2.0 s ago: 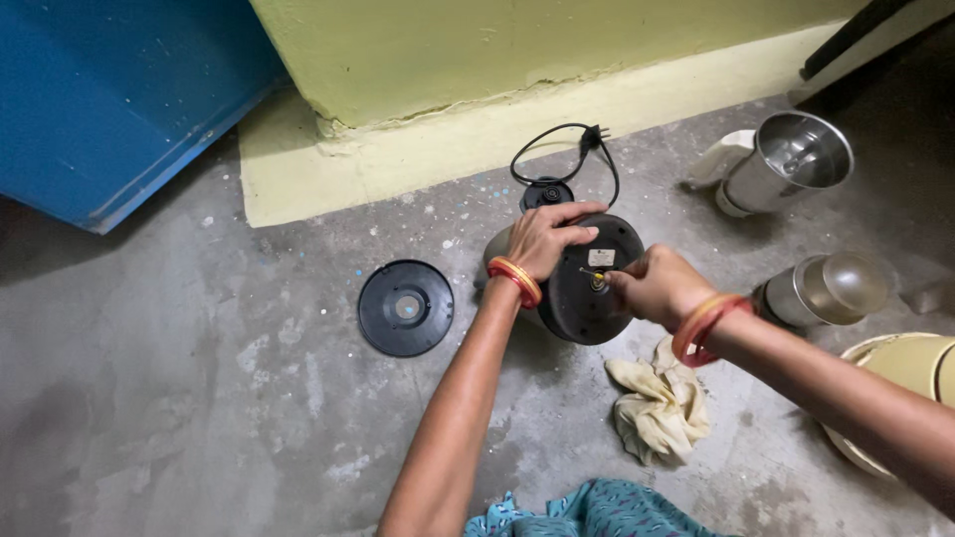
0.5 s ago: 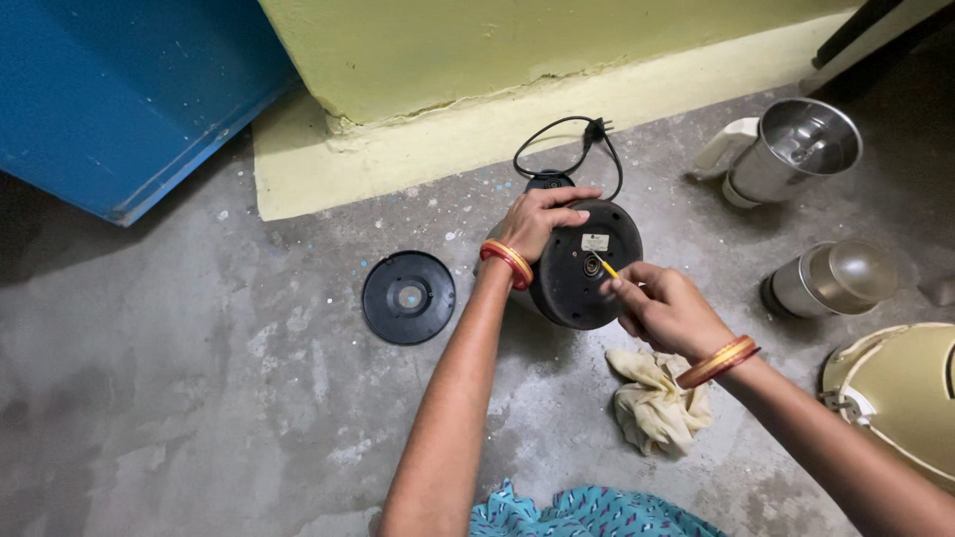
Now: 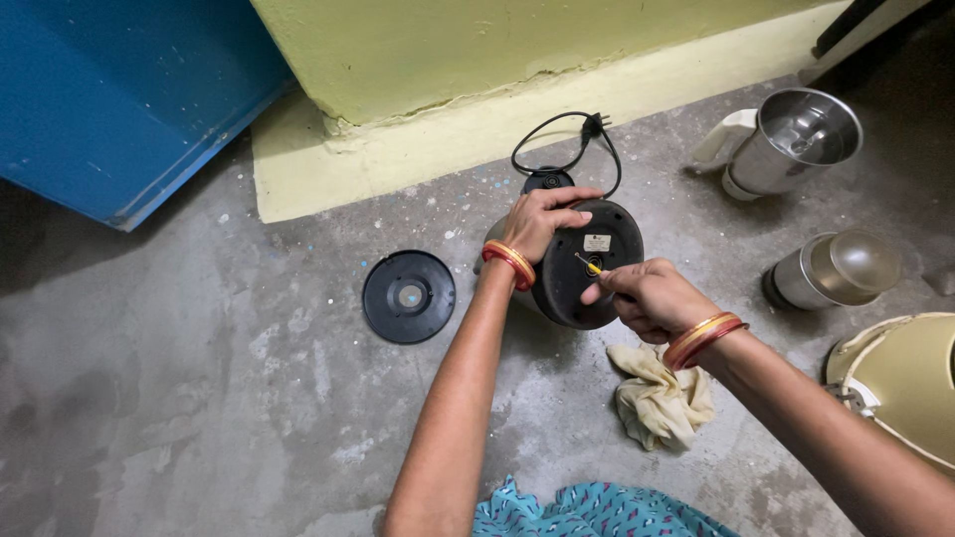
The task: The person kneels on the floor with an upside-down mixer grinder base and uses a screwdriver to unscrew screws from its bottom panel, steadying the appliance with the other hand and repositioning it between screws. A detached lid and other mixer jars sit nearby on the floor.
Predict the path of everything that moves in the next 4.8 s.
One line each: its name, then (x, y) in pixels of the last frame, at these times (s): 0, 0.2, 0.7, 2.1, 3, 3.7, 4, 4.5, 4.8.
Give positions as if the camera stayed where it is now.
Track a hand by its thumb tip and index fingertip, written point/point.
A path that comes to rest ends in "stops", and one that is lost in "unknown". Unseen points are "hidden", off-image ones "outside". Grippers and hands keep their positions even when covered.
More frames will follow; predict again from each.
steel electric kettle with black base: (579, 264) (579, 264) (578, 262) (564, 231) (521, 227) (508, 217) (502, 211) (532, 198) (505, 214)
yellow screwdriver with purple handle: (601, 274) (602, 273) (598, 266) (596, 207) (593, 209) (625, 206) (569, 241) (598, 239) (607, 200)
left hand: (584, 219)/(598, 195) (586, 218)/(599, 195) (582, 214)/(597, 191) (547, 178)/(564, 160) (478, 242)/(451, 198) (480, 208)/(428, 204) (466, 215)/(438, 205) (498, 198)/(466, 185) (431, 236)/(455, 225)
right hand: (608, 274)/(593, 300) (607, 276)/(595, 300) (609, 281)/(611, 283) (622, 222)/(598, 199) (600, 221)/(595, 203) (625, 221)/(609, 216) (577, 198)/(548, 223) (612, 183)/(577, 223) (607, 187)/(597, 193)

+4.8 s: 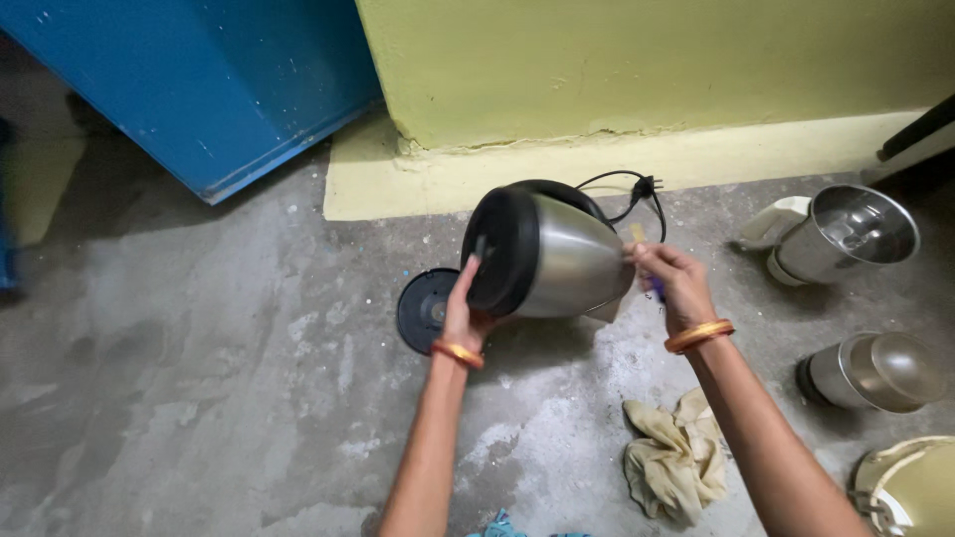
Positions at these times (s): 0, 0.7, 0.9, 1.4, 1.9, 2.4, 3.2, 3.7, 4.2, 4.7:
steel electric kettle with black base: (545, 254) (520, 232) (529, 232) (496, 238) (520, 233) (538, 239) (511, 230) (526, 241) (550, 317) (567, 289)
yellow screwdriver with purple handle: (646, 260) (608, 243) (619, 226) (603, 214) (629, 216) (633, 278) (623, 292) (619, 264) (631, 302) (640, 293)
left hand: (472, 260)/(495, 255) (439, 261)/(460, 252) (445, 258)/(465, 252) (418, 281)/(439, 265) (438, 271)/(462, 261) (441, 246)/(467, 246) (472, 260)/(437, 210) (530, 316)/(487, 199) (541, 370)/(526, 282) (566, 362)/(527, 260)
right hand: (648, 248)/(637, 252) (603, 219)/(591, 209) (610, 233)/(605, 218) (596, 237)/(596, 218) (621, 237)/(616, 221) (622, 260)/(630, 222) (646, 257)/(606, 274) (621, 251)/(610, 244) (631, 296)/(618, 286) (639, 290)/(629, 267)

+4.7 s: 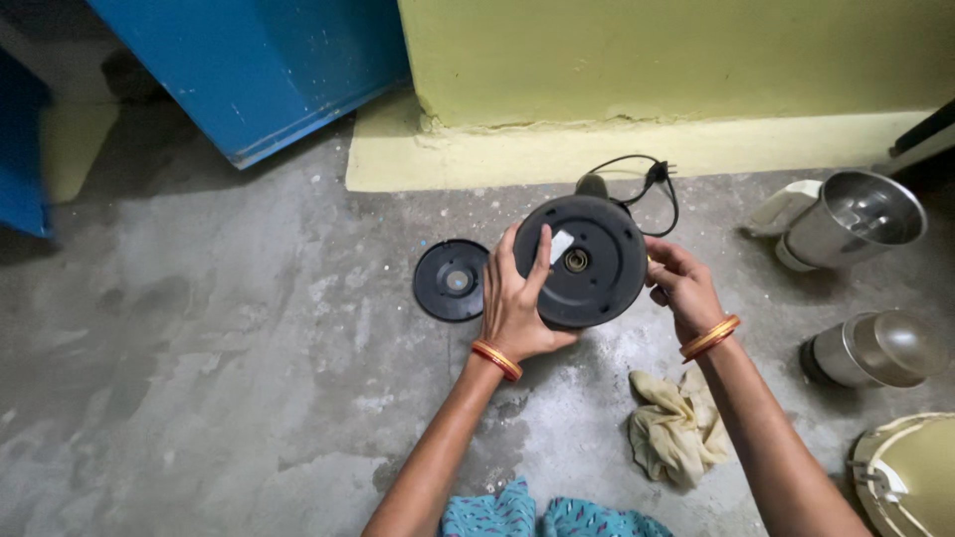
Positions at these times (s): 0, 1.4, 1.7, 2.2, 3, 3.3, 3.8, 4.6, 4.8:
steel electric kettle with black base: (580, 261) (570, 234) (590, 246) (612, 266) (624, 263) (621, 259) (622, 271) (625, 272) (619, 265)
yellow screwdriver with purple handle: (651, 272) (619, 305) (692, 243) (649, 275) (646, 259) (647, 264) (650, 277) (648, 277) (637, 267)
left hand: (578, 329)/(547, 225) (583, 288)/(541, 199) (599, 317)/(571, 210) (609, 333)/(608, 224) (621, 335)/(619, 222) (634, 320)/(624, 215) (634, 337)/(605, 203) (638, 337)/(612, 204) (631, 327)/(600, 196)
right hand: (650, 268)/(641, 246) (620, 305)/(612, 287) (695, 250)/(692, 239) (652, 282)/(655, 267) (649, 266)/(656, 258) (636, 268)/(655, 294) (655, 282)/(658, 298) (650, 280)/(666, 280) (655, 284)/(666, 284)

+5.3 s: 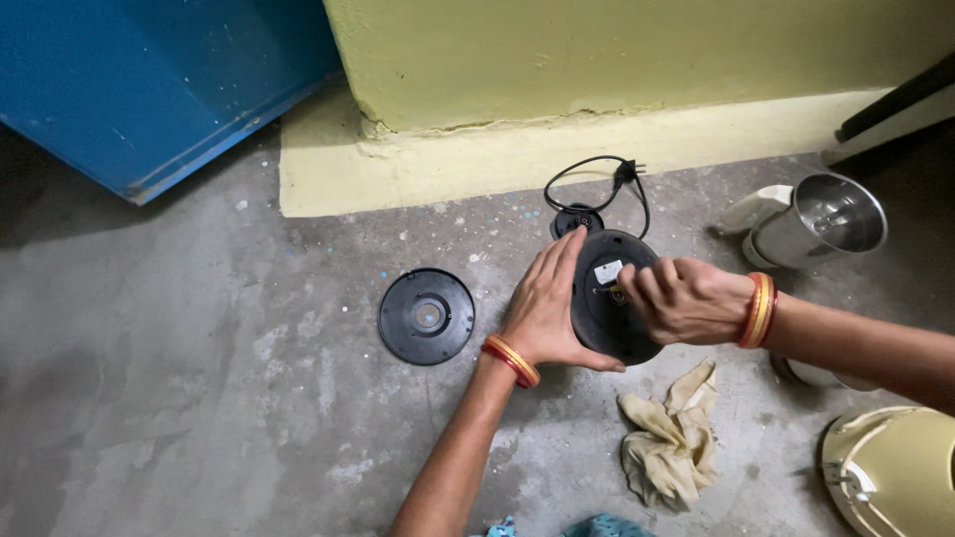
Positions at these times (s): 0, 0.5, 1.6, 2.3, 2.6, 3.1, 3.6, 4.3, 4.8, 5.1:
steel electric kettle with black base: (604, 298) (610, 303) (619, 313) (619, 314) (619, 315) (620, 316) (624, 306) (617, 324) stops
yellow screwdriver with purple handle: (624, 288) (632, 291) (650, 310) (648, 310) (646, 311) (641, 311) (635, 363) (643, 308) stops
left hand: (621, 362)/(579, 224) (610, 368)/(585, 230) (619, 377)/(601, 238) (621, 378)/(599, 239) (621, 378)/(601, 238) (625, 379)/(604, 243) (630, 364)/(605, 233) (610, 386)/(605, 250) (600, 392)/(610, 253) (601, 391)/(612, 252)
right hand: (658, 296)/(638, 262) (652, 292)/(620, 266) (653, 318)/(657, 306) (653, 317)/(658, 312) (651, 319)/(654, 310) (655, 325)/(660, 328) (648, 348)/(662, 369) (665, 317)/(651, 308) (642, 314)/(640, 310) (639, 314)/(635, 311)

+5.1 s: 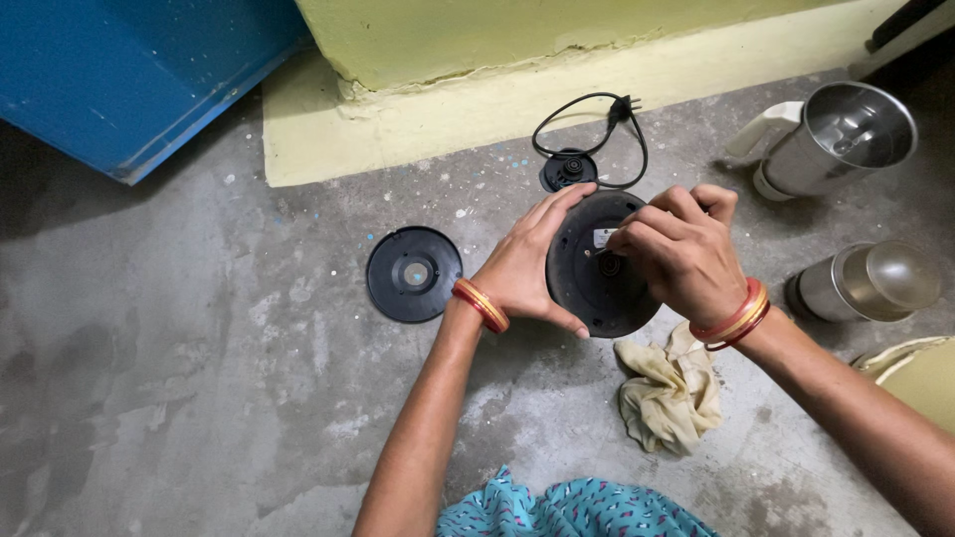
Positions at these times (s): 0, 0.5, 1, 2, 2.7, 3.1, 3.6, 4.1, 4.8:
steel electric kettle with black base: (597, 264) (598, 263) (599, 264) (605, 254) (605, 262) (605, 258) (605, 256) (606, 256) (606, 242)
yellow screwdriver with purple handle: (624, 245) (649, 221) (646, 217) (663, 246) (662, 242) (640, 272) (632, 262) (621, 257) (649, 264)
left hand: (588, 333)/(590, 185) (588, 331)/(589, 184) (587, 330)/(592, 185) (617, 317)/(579, 180) (616, 334)/(593, 189) (614, 329)/(585, 183) (614, 326)/(587, 182) (618, 324)/(587, 181) (618, 306)/(570, 173)
right hand: (624, 251)/(619, 247) (629, 262)/(610, 247) (627, 265)/(603, 247) (627, 258)/(618, 247) (660, 246)/(659, 231) (641, 274)/(642, 261) (634, 267)/(637, 268) (639, 282)/(623, 265) (652, 269)/(654, 292)

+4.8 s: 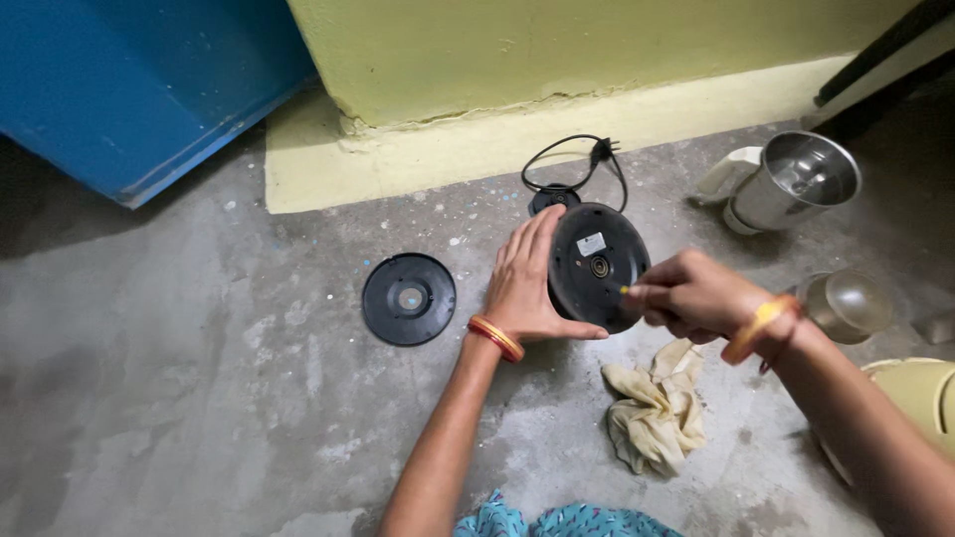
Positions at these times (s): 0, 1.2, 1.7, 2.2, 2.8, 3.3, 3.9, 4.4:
steel electric kettle with black base: (591, 268) (564, 286) (562, 293) (567, 293) (571, 294) (563, 305) (565, 307) (565, 313)
yellow screwdriver with purple handle: (631, 291) (598, 299) (602, 337) (606, 336) (609, 334) (586, 326) (583, 324) (577, 332)
left hand: (604, 329)/(557, 205) (552, 222)/(543, 206) (537, 234)/(544, 219) (548, 235)/(555, 221) (559, 240)/(564, 227) (562, 239)/(574, 234) (574, 243)/(584, 241) (587, 254)/(601, 252)
right hand: (634, 295)/(636, 317) (602, 307)/(600, 294) (612, 346)/(610, 334) (613, 344)/(614, 335) (613, 342)/(614, 337) (607, 332)/(591, 325) (604, 330)/(592, 322) (604, 353)/(578, 340)

